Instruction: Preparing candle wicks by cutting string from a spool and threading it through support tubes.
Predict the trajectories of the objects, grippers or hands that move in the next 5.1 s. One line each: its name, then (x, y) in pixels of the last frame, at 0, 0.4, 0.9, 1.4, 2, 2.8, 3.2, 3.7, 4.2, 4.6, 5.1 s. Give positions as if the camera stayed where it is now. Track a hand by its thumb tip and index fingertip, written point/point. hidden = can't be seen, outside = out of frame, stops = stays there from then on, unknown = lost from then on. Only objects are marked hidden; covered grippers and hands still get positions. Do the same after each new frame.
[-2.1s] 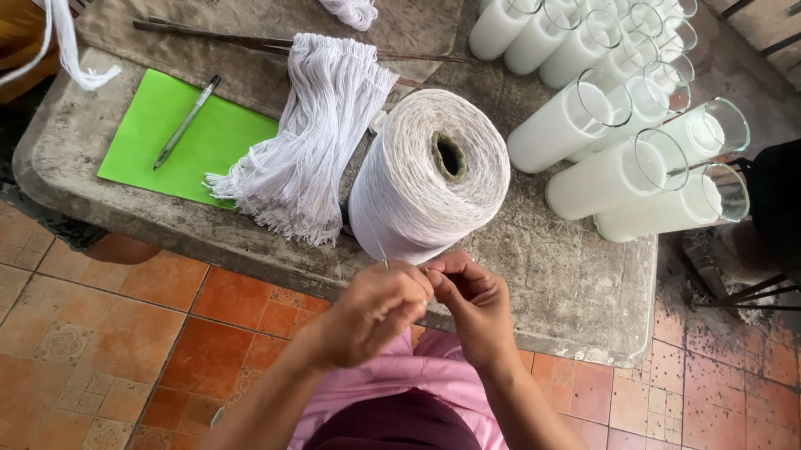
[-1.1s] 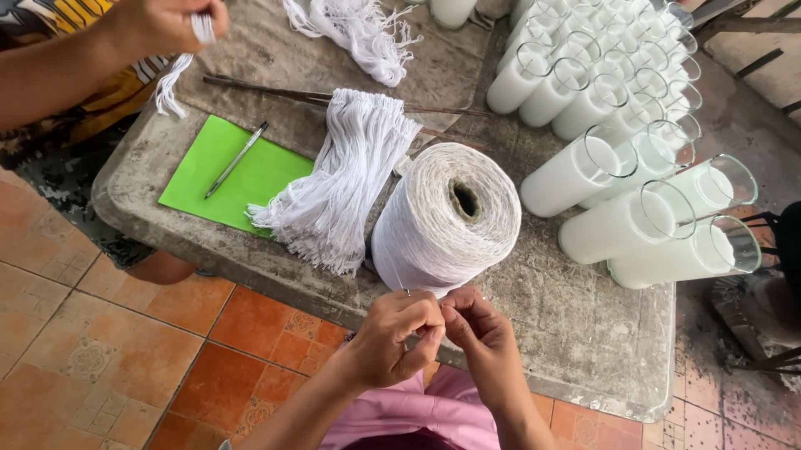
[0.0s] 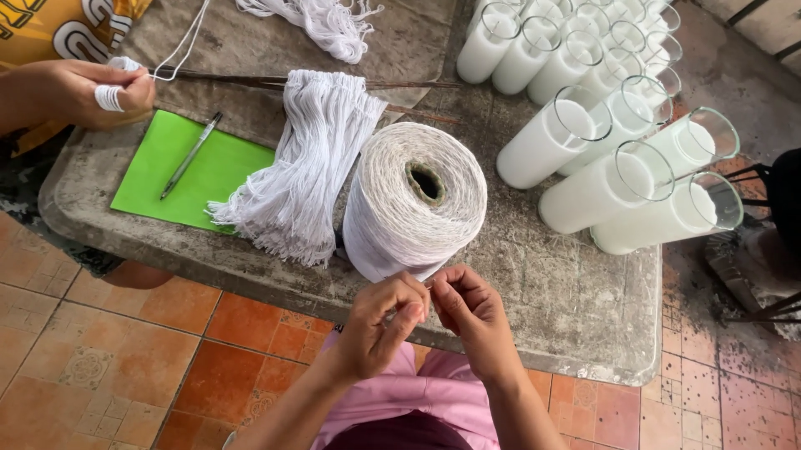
large spool of white string: (414, 202) (414, 202) (434, 185) (436, 164) stops
black-handled scissors: hidden hidden (372, 273) (349, 253) (438, 305) (504, 350) (529, 323) (504, 286) (490, 281) (480, 277) (467, 272)
thin white wick tube: hidden hidden hidden hidden (561, 362) hidden hidden (684, 361) (796, 287) outside outside
bundle of cut white strings: (304, 165) (304, 165) (304, 165) (295, 151) (294, 149) (294, 149) (294, 149) (294, 149) (294, 149) (294, 149) hidden
left hand: (416, 303)/(416, 321) (397, 278)/(401, 298) (353, 247)/(369, 233) (320, 228)/(333, 224) (395, 311)/(410, 282) (511, 395)/(523, 349) (539, 360)/(552, 325) (500, 308)/(504, 277) (697, 211)/(697, 215) outside outside
right hand: (439, 287)/(432, 293) (436, 281)/(432, 282) (491, 254)/(482, 257) (420, 251)/(415, 252) (569, 285)/(568, 280) (570, 283)/(570, 282) (572, 284)/(571, 286) (591, 284)/(587, 279) (673, 232)/(688, 229) outside outside

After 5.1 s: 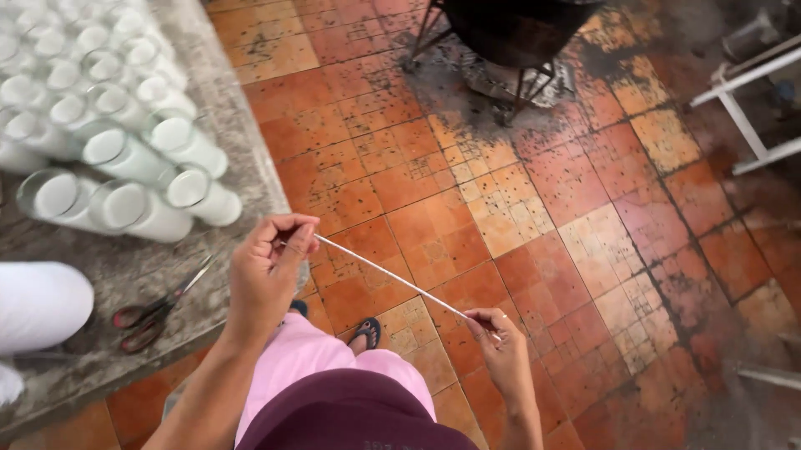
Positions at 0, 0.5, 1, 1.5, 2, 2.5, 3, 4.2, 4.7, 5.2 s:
thin white wick tube: (403, 284) (490, 231) (513, 35) outside outside outside (543, 12) hidden outside outside
left hand: (306, 229)/(315, 223) (407, 137)/(414, 134) outside outside outside outside (519, 40)/(520, 41) outside outside outside
right hand: (469, 322)/(463, 318) (519, 271)/(508, 265) (540, 79)/(531, 82) outside outside outside unknown

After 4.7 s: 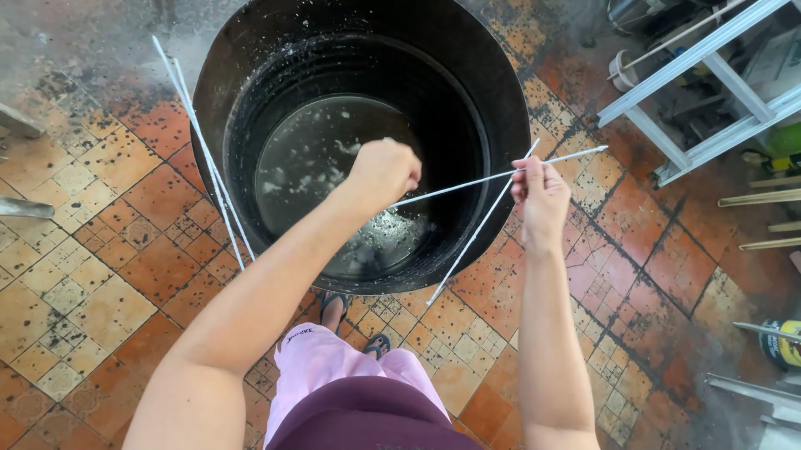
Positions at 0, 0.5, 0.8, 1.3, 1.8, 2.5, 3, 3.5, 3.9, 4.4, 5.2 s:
thin white wick tube: (494, 177) (504, 165) (503, 152) (480, 131) (398, 177) (403, 183) (402, 171) (413, 182) (484, 200) (488, 214) (484, 214)
left hand: (413, 181)/(410, 181) (400, 186)/(399, 187) (399, 185)/(398, 185) (388, 183)/(385, 181) (360, 212)/(365, 212) (361, 217)/(369, 210) (363, 201)/(372, 201) (402, 215)/(396, 200) (465, 240)/(455, 228) (461, 253)/(455, 247) (445, 245)/(441, 249)
right hand: (533, 159)/(513, 164) (556, 139)/(537, 146) (550, 122)/(533, 130) (521, 103)/(514, 107) (520, 177)/(523, 167) (514, 210)/(516, 207) (516, 212)/(516, 202) (484, 262)/(484, 251) (496, 283)/(496, 273) (502, 287)/(502, 279) (486, 279)/(488, 272)

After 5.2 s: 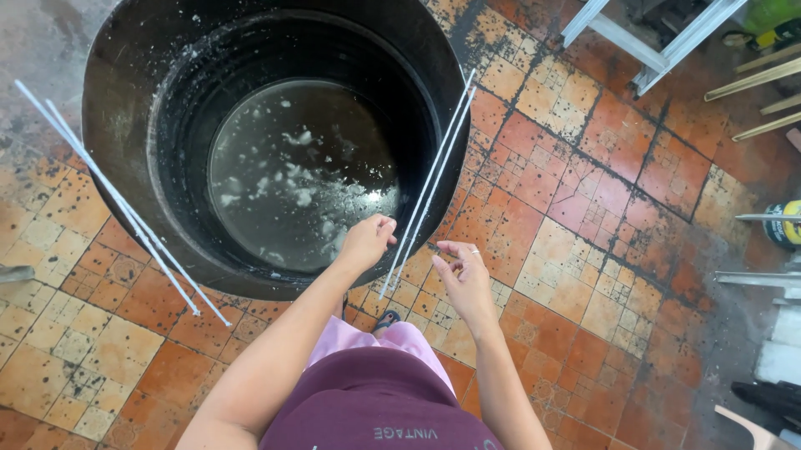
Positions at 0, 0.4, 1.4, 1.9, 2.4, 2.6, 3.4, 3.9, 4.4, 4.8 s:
thin white wick tube: (434, 191) (434, 191) (434, 191) (453, 191) (363, 185) (302, 267) outside outside outside outside
pair of thin white wick tubes: (125, 206) (125, 206) (106, 178) (393, 210) (349, 228) (299, 311) outside outside outside outside
left hand: (393, 228)/(393, 232) (336, 250)/(339, 227) (115, 225)/(117, 234) (388, 214)/(398, 217) (380, 267)/(375, 259) (336, 344)/(334, 336) outside outside outside outside
right hand: (436, 258)/(439, 248) (356, 265)/(348, 252) (433, 213)/(432, 205) (440, 211)/(440, 217) (386, 274)/(378, 279) (354, 334)/(352, 342) outside outside outside outside

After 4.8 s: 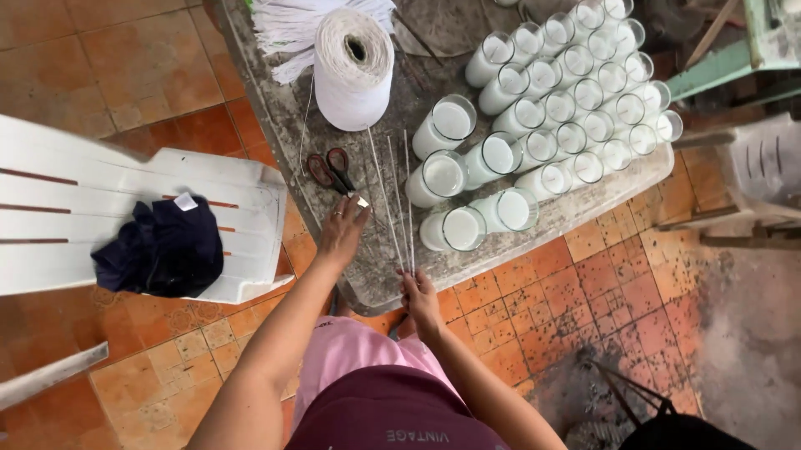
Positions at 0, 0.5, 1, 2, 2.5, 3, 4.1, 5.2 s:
thin white wick tube: (409, 212) (405, 200) (401, 186) stops
pair of thin white wick tubes: (393, 210) (394, 196) (388, 183) (388, 183) (388, 183) (380, 187) (388, 10) (269, 238)
left hand: (360, 225)/(368, 209) (345, 223)/(362, 212) (351, 222)/(361, 210) (381, 223)/(369, 225) (383, 211)/(371, 204) (381, 203)/(376, 195) (384, 55)/(398, 53) (67, 324)/(113, 308)
right hand: (408, 275)/(402, 272) (393, 262)/(392, 260) (378, 250)/(394, 239) (386, 265)/(395, 265) (387, 267)/(396, 266) (384, 271)/(390, 268) (359, 140)/(351, 128) (205, 379)/(211, 345)

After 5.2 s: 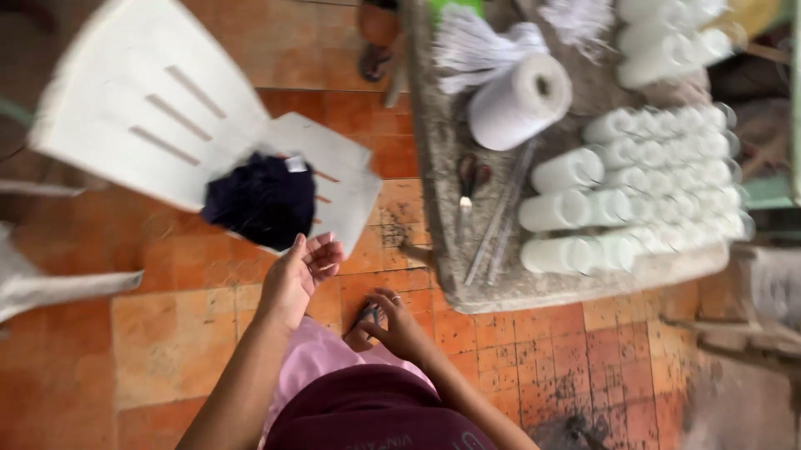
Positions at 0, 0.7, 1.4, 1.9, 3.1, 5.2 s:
left hand: (303, 238)/(330, 238) outside outside outside outside outside
right hand: (360, 326)/(367, 298) (115, 246)/(143, 225) outside (208, 74)/(228, 89) outside unknown

